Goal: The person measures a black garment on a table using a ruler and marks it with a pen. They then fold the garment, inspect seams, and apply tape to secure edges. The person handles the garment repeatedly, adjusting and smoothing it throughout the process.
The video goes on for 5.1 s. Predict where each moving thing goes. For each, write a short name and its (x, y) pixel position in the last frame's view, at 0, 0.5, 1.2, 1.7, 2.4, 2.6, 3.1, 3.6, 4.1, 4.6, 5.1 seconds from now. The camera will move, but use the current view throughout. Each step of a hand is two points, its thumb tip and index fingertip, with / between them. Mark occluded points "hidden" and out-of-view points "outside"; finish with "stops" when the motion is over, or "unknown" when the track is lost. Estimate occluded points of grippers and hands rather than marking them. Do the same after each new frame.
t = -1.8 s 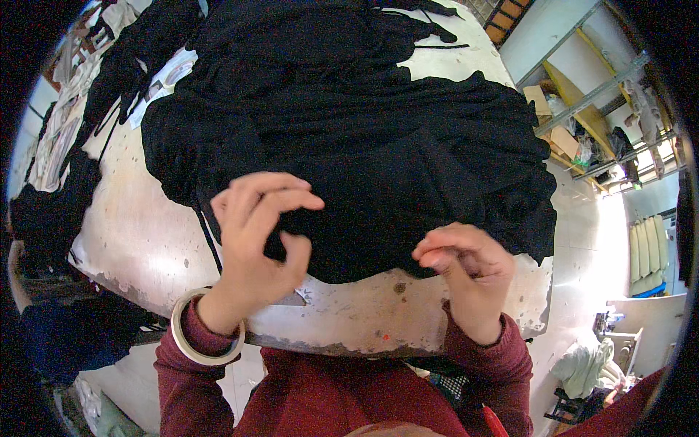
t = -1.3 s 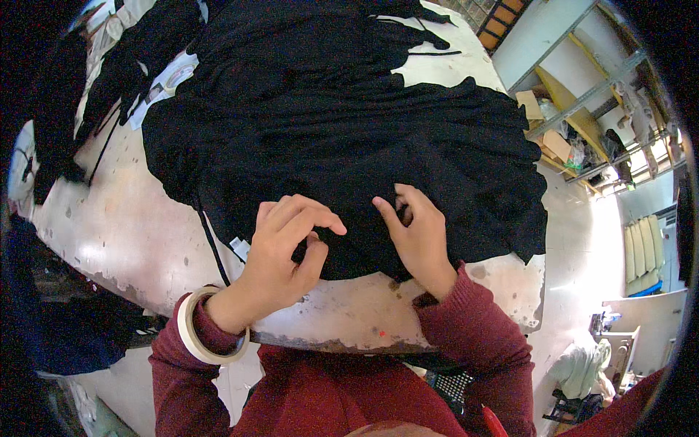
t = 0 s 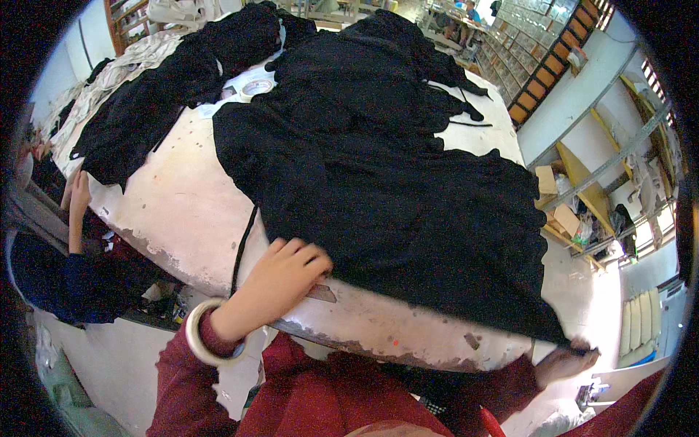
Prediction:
black garment with straps: (393, 219) (378, 248) (372, 246) (372, 239) (392, 260) (400, 268) (383, 279) (388, 279) (378, 271) (376, 267) (375, 265)
left hand: (312, 284)/(325, 269) (243, 287)/(237, 268) (268, 213)/(272, 220) (329, 282)/(335, 280) (395, 353)/(402, 318) (388, 370)/(397, 352) (345, 312)/(354, 315) (200, 175)/(194, 173) (334, 296)/(333, 311) (354, 310)/(337, 276) (356, 301)/(330, 278)
right hand: (595, 350)/(593, 341) (530, 317)/(529, 315) (496, 304)/(495, 304) (494, 304)/(495, 304) (421, 343)/(425, 335) (399, 364)/(422, 317) (410, 358)/(422, 321) (405, 362)/(413, 349) (397, 358)/(408, 336) (406, 349)/(409, 339) (408, 343)/(407, 335)

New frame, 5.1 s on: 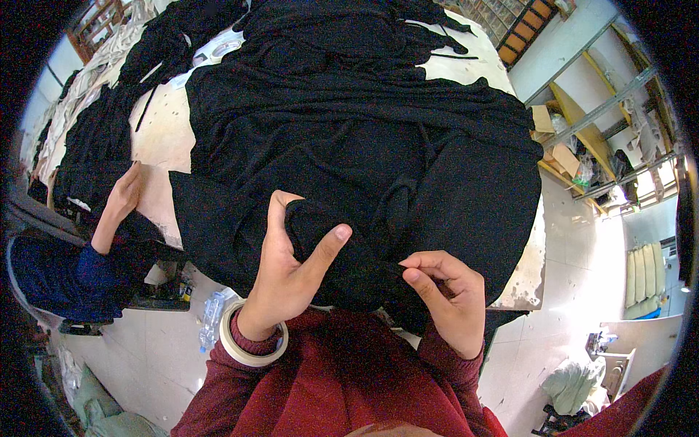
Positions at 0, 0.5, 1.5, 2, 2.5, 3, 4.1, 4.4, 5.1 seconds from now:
black garment with straps: (358, 188) (358, 186) (365, 167) (374, 141) (383, 137) stops
left hand: (341, 228)/(311, 208) (366, 271)/(323, 230) (427, 182)/(430, 166) (416, 167)/(413, 159) (412, 193)/(413, 174) (394, 188)/(406, 189) (350, 107)/(344, 126) (371, 173)/(327, 148) (353, 192)/(316, 186)
right hand: (406, 274)/(404, 265) (417, 271)/(419, 257) (469, 181)/(465, 164) (433, 174)/(441, 151) (425, 191)/(427, 175) (423, 206)/(432, 191) (453, 186)/(452, 177) (469, 186)/(476, 177) (471, 198)/(477, 193)

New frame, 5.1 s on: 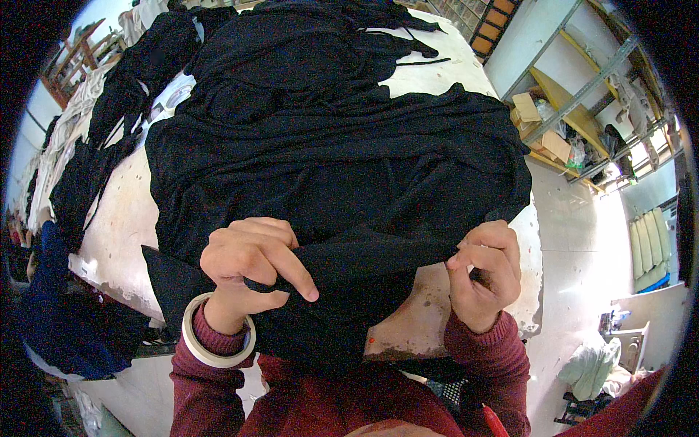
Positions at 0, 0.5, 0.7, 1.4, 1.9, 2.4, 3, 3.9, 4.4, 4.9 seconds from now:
black garment with straps: (328, 208) (326, 212) (330, 211) (321, 275) (407, 43) (304, 177) (287, 178) (315, 159) (302, 161) (316, 140)
left hand: (299, 289)/(258, 290) (187, 151)/(146, 149) (334, 224)/(313, 170) (259, 298)/(261, 288) unknown
right hand: (446, 256)/(451, 256) (432, 208)/(433, 196) (382, 254)/(390, 241) (546, 317)/(536, 309) (653, 147)/(652, 112) (550, 269)/(550, 262) (390, 283)/(387, 269) (425, 245)/(427, 240) (433, 261)/(423, 256) (428, 240)/(428, 225)

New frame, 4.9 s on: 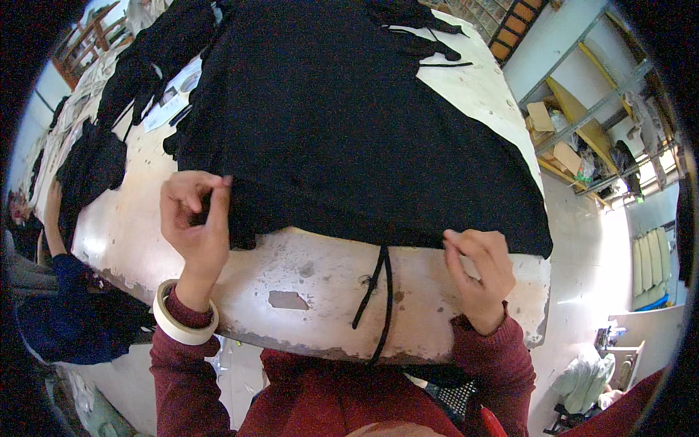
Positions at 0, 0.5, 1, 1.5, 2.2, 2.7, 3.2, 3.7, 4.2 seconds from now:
black garment with straps: (344, 137) (354, 145) (343, 161) (343, 158) (358, 157) (324, 169) (326, 167) (330, 156) (309, 165)
left hand: (229, 187)/(207, 201) (356, 290)/(378, 281) (309, 282)/(322, 278) (311, 265)/(321, 261) (329, 224)/(323, 190) (282, 198)/(288, 218) (293, 262)/(260, 249) (322, 224)/(305, 163) (326, 382)/(346, 382)
right hand: (447, 247)/(451, 232) (410, 298)/(403, 285) (437, 298)/(429, 279) (438, 279)/(437, 272) (399, 296)/(394, 289) (414, 291)/(409, 276) (432, 288)/(429, 282) (393, 298)/(404, 287) (404, 279)/(400, 251)

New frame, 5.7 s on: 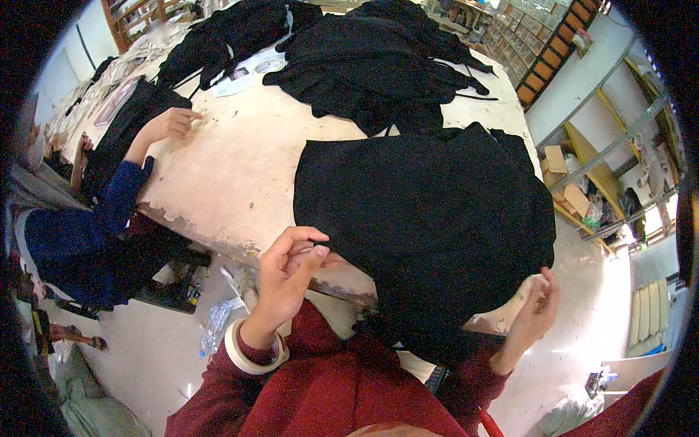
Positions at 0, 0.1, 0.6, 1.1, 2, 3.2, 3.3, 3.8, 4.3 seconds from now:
left hand: (321, 250)/(323, 236) (313, 253)/(319, 238) (341, 278)/(336, 251) (343, 288)/(341, 253) (333, 271)/(333, 265) (385, 310)/(384, 310) (385, 309)/(385, 307) (381, 306)/(384, 304) (375, 296)/(377, 301)
right hand: (538, 289)/(544, 274) (461, 296)/(452, 284) (424, 288)/(415, 302) (434, 297)/(437, 305) (443, 294)/(440, 313) (394, 320)/(407, 301) (392, 321)/(405, 304) (400, 323)/(416, 308) (416, 308)/(417, 302)

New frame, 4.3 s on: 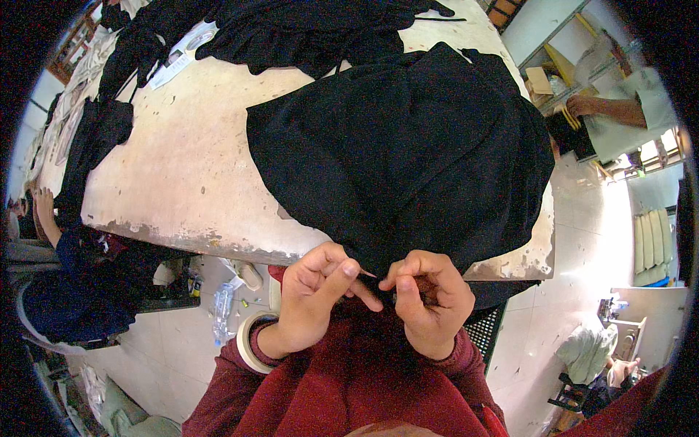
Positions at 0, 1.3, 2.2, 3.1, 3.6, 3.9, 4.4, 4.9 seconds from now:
left hand: (346, 266)/(351, 271) (326, 264)/(326, 264) (330, 265)/(329, 267) (334, 268)/(336, 263) (330, 260)/(328, 281) (312, 255)/(310, 285) (359, 291)/(354, 297) (326, 269)/(311, 310)
right hand: (397, 274)/(397, 267) (436, 259)/(417, 271) (434, 259)/(420, 268) (430, 272)/(443, 261) (414, 261)/(423, 278) (465, 245)/(454, 260) (383, 277)/(407, 302) (446, 259)/(423, 309)

